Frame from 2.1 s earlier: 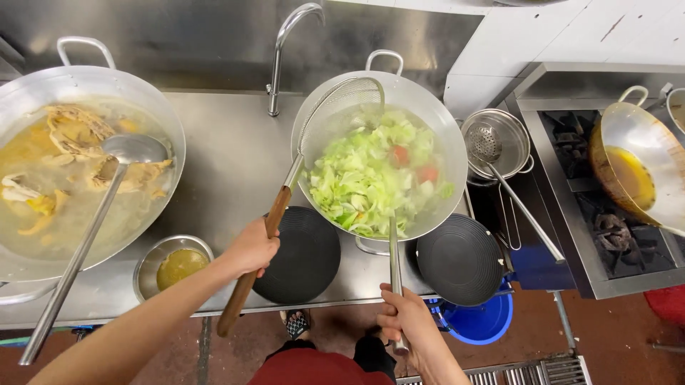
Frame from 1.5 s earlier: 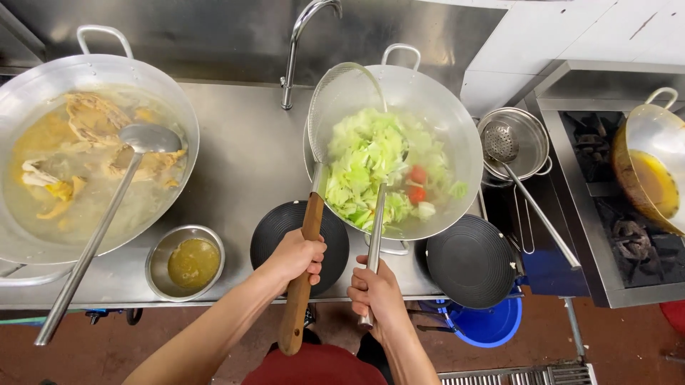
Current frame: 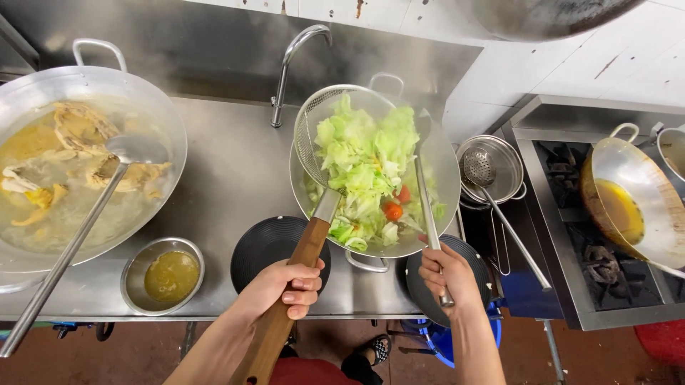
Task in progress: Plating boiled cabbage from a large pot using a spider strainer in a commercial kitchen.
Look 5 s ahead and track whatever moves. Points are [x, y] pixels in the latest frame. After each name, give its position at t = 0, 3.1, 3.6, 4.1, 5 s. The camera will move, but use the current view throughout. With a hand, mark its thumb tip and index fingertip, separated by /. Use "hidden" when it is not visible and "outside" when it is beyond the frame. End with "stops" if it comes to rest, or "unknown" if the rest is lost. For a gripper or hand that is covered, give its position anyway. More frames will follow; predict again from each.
wire spider strainer with wooden handle: [329, 203] [316, 190] [345, 224] [376, 240] [395, 253]
long-handled steel ladle: [426, 205] hidden [438, 192] [428, 232] [449, 250]
portion of boiled cabbage: [364, 150] [347, 130] [373, 170] [394, 187] [416, 201]
left hand: [320, 271]/[321, 266] [313, 258]/[314, 252] [342, 289]/[344, 281] [383, 298]/[376, 296] [393, 316]/[393, 307]

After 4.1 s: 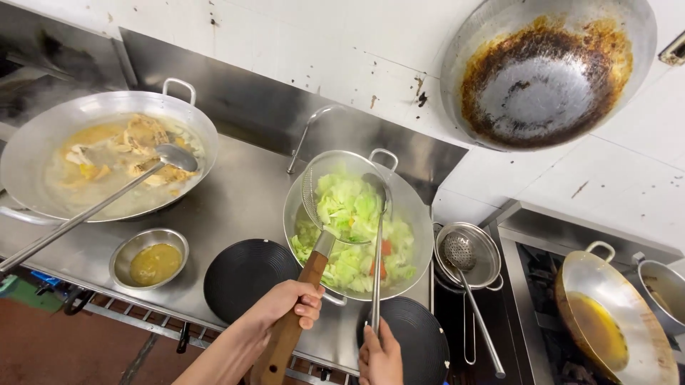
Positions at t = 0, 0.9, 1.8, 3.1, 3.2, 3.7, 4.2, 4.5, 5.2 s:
wire spider strainer with wooden handle: [325, 243] [339, 260] [180, 328] [193, 322] [191, 322] [192, 322] [193, 315] stops
long-handled steel ladle: [378, 262] [394, 284] [274, 293] [280, 295] [265, 298] [272, 314] [301, 328] [282, 294] [287, 315]
portion of boiled cabbage: [348, 203] [352, 215] [215, 243] [240, 265] [239, 267] [243, 269] [236, 263] [241, 268] [247, 274]
left hand: [319, 294]/[313, 291] [323, 314]/[326, 307] outside outside outside outside outside outside outside
right hand: [368, 327]/[367, 313] [388, 354]/[387, 339] [300, 375]/[300, 355] [303, 383]/[309, 356] [291, 381]/[297, 350] outside/[311, 362] outside/[336, 379] [312, 382]/[317, 350] outside/[311, 373]

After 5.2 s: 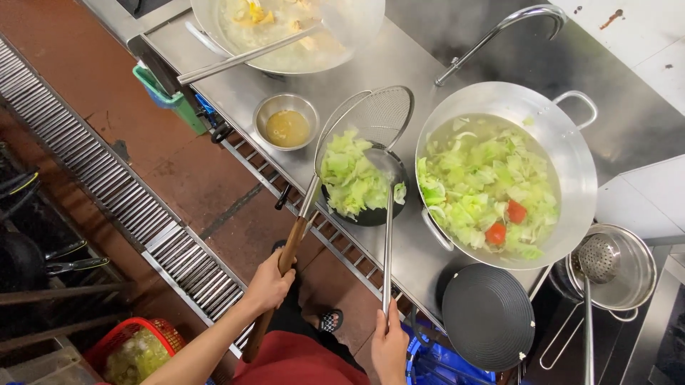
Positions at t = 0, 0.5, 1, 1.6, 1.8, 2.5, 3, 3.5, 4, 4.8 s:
wire spider strainer with wooden handle: [312, 190] [313, 191] [312, 187] [308, 181] [303, 177] [455, 126] [473, 120] [467, 149] [461, 141] [469, 204]
long-handled steel ladle: [389, 235] [388, 224] [371, 230] [387, 230] [391, 234] [568, 234] [592, 257] [518, 291] [491, 251] [519, 240]
portion of boiled cabbage: [355, 175] [357, 181] [374, 184] stops
left hand: [293, 271]/[294, 265] [295, 269]/[296, 263] [291, 264]/[293, 259] [291, 260]/[291, 256] [290, 261]/[290, 258] [394, 219]/[375, 219] [406, 185]/[401, 184] [400, 203]/[400, 197] [395, 201]/[393, 193] [441, 263]/[429, 260]
right hand: [381, 313]/[389, 296] [384, 309]/[397, 288] [389, 316]/[396, 289] [393, 319]/[404, 294] [391, 319]/[402, 296] [509, 321]/[509, 289] [565, 318]/[573, 313] [522, 315]/[507, 309] [497, 278]/[480, 264] [505, 309]/[505, 292]

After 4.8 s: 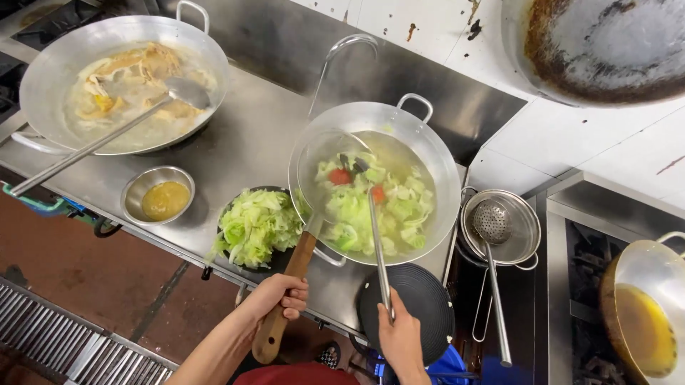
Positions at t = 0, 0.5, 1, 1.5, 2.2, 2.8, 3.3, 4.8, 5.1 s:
long-handled steel ladle: [378, 237] [429, 238] [422, 238] [422, 241] [408, 221] [381, 244] [413, 208] [377, 258] [369, 241]
portion of boiled cabbage: [369, 205] [369, 205] [369, 205] [369, 205] [369, 205] [369, 205] [363, 196] [346, 188] [345, 190]
left hand: [306, 285]/[290, 288] [316, 291]/[305, 292] [316, 289]/[313, 288] [317, 288]/[306, 292] [320, 287]/[303, 292] [321, 289]/[309, 290] [319, 285]/[301, 291] [309, 285]/[307, 283] [307, 284]/[311, 282]
right hand: [381, 306]/[383, 289] [433, 305]/[439, 291] [427, 301]/[429, 287] [439, 276]/[422, 269] [418, 277]/[414, 280] [401, 277]/[385, 272] [413, 239]/[409, 239] [370, 292]/[364, 291] [371, 299]/[366, 291]

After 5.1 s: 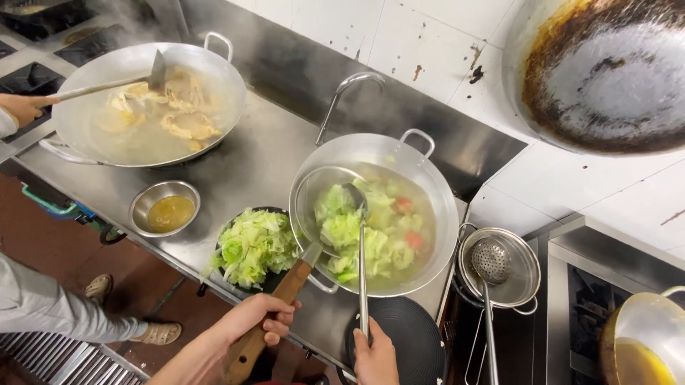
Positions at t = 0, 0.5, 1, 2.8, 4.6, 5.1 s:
wire spider strainer with wooden handle: [312, 252] [323, 250] [336, 240] [329, 248] [334, 259] [322, 270]
long-handled steel ladle: [362, 269] [405, 252] [440, 261] [419, 266] [407, 274] [423, 277]
portion of boiled cabbage: [345, 217] [356, 205] [374, 192] [362, 202] [368, 216] [350, 223]
left hand: [293, 308]/[297, 306] [296, 312]/[303, 312] [311, 303]/[320, 302] [310, 315]/[315, 313] [310, 329]/[320, 327] [308, 347]/[310, 342]
right hand: [358, 330]/[354, 321] [403, 334]/[414, 316] [422, 332]/[422, 321] [428, 353]/[437, 327] [412, 343]/[424, 325] unknown

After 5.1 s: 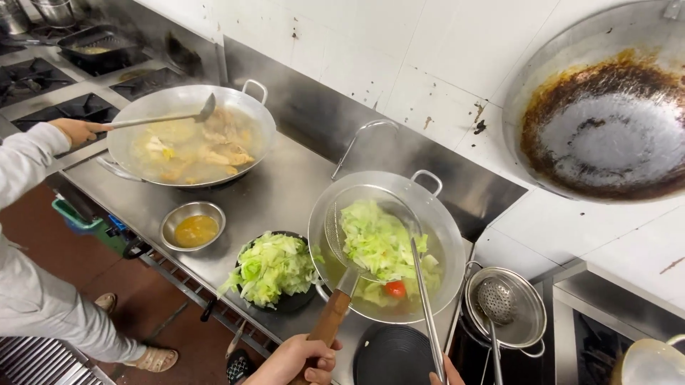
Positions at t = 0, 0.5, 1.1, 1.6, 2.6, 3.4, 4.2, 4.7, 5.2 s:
wire spider strainer with wooden handle: [349, 280] [351, 272] [356, 271] [347, 279] [344, 318] outside outside outside outside
long-handled steel ladle: [435, 305] [451, 309] [481, 330] [465, 336] [455, 333] outside outside outside outside
portion of boiled cabbage: [377, 240] [379, 233] [382, 230] [378, 238] [393, 265] outside outside outside outside
left hand: [335, 349]/[336, 346] [337, 338]/[341, 336] [338, 335]/[344, 332] [328, 344]/[334, 341] outside outside outside outside outside

